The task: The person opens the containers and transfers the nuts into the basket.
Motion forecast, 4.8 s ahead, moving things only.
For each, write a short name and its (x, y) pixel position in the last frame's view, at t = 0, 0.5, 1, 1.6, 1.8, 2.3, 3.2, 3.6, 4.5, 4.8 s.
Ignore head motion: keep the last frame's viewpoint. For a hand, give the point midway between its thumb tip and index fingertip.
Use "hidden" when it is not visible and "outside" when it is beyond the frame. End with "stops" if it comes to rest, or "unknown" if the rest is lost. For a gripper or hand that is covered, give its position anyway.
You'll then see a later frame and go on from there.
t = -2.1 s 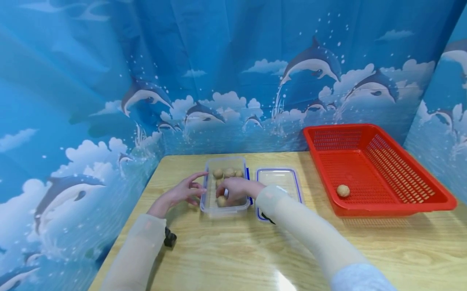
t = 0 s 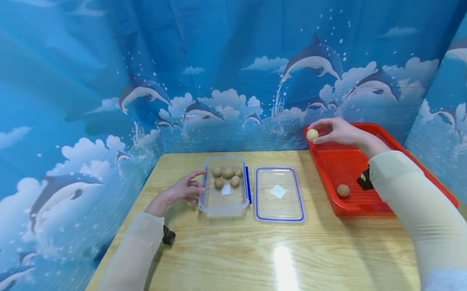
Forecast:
walnut: (312, 135) (331, 142) (331, 154) (331, 166) stops
right hand: (310, 136) (328, 143) (329, 154) (329, 167) (329, 169) (329, 159) (300, 131) (277, 135) (233, 160) (222, 168)

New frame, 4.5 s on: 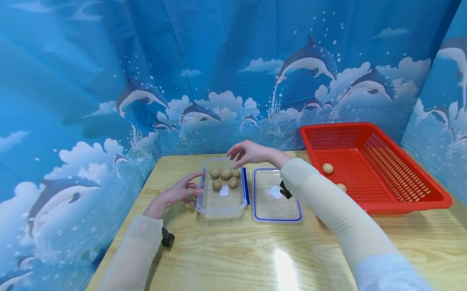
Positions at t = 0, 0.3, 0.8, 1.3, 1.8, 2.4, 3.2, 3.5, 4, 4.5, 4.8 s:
walnut: (217, 185) (217, 185) (217, 185) (217, 185) (217, 188) (218, 192) (219, 184) (225, 173) (242, 155) (274, 140) (296, 132)
right hand: (230, 161) (220, 169) (217, 176) (214, 181) (214, 187) (215, 192) (218, 185) (224, 174) (241, 156) (273, 141) (294, 133)

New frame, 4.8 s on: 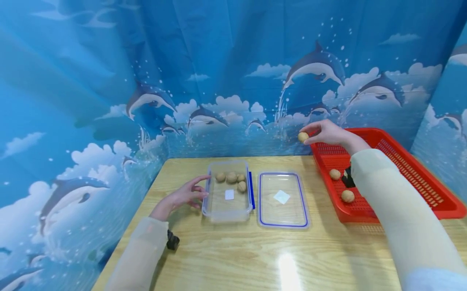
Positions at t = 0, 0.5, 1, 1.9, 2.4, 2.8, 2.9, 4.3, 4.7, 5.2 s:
walnut: (303, 137) (331, 139) (332, 152) (330, 166) stops
right hand: (301, 138) (329, 139) (331, 153) (327, 165) (331, 146) (317, 130) (312, 130) (250, 159) (235, 173) (236, 181)

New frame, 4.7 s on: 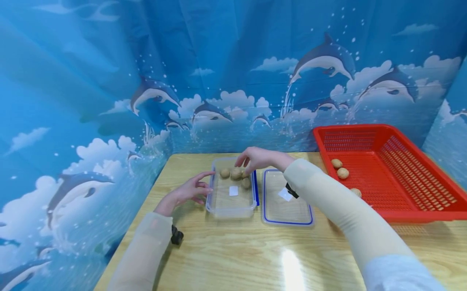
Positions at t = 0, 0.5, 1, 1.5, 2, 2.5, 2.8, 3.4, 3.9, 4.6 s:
walnut: (246, 183) (246, 183) (245, 185) (241, 188) (236, 191) (235, 190) (237, 181) (253, 162) (281, 153) (343, 152)
right hand: (240, 170) (240, 178) (236, 182) (236, 185) (234, 192) (234, 191) (236, 183) (251, 164) (278, 155) (339, 152)

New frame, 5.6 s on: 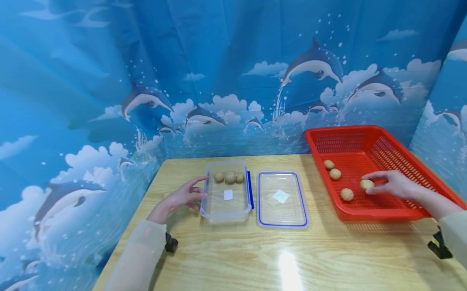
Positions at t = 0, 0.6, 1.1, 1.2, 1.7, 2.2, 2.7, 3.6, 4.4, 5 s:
walnut: (367, 184) (362, 192) stops
walnut: (230, 177) (230, 177) (230, 177) (230, 177) (230, 177) (230, 177) (230, 177) (230, 177) (228, 181) (226, 187)
right hand: (363, 185) (359, 194) (356, 178) (353, 173) (319, 152) (272, 159) (244, 163) (224, 172) (225, 179) (221, 186)

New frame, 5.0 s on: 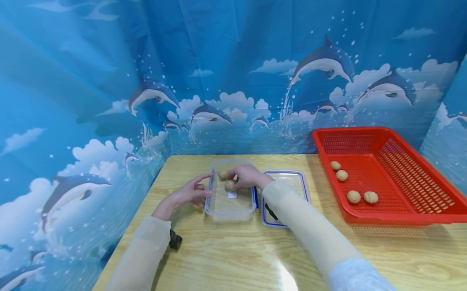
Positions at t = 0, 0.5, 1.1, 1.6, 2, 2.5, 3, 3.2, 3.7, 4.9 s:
walnut: (231, 185) (231, 186) (231, 182) (234, 175) (247, 171) (283, 166) (330, 169) (351, 167) (380, 171) (378, 191)
right hand: (226, 184) (229, 187) (229, 183) (232, 177) (245, 173) (282, 168) (328, 170) (347, 169) (377, 173) (377, 190)

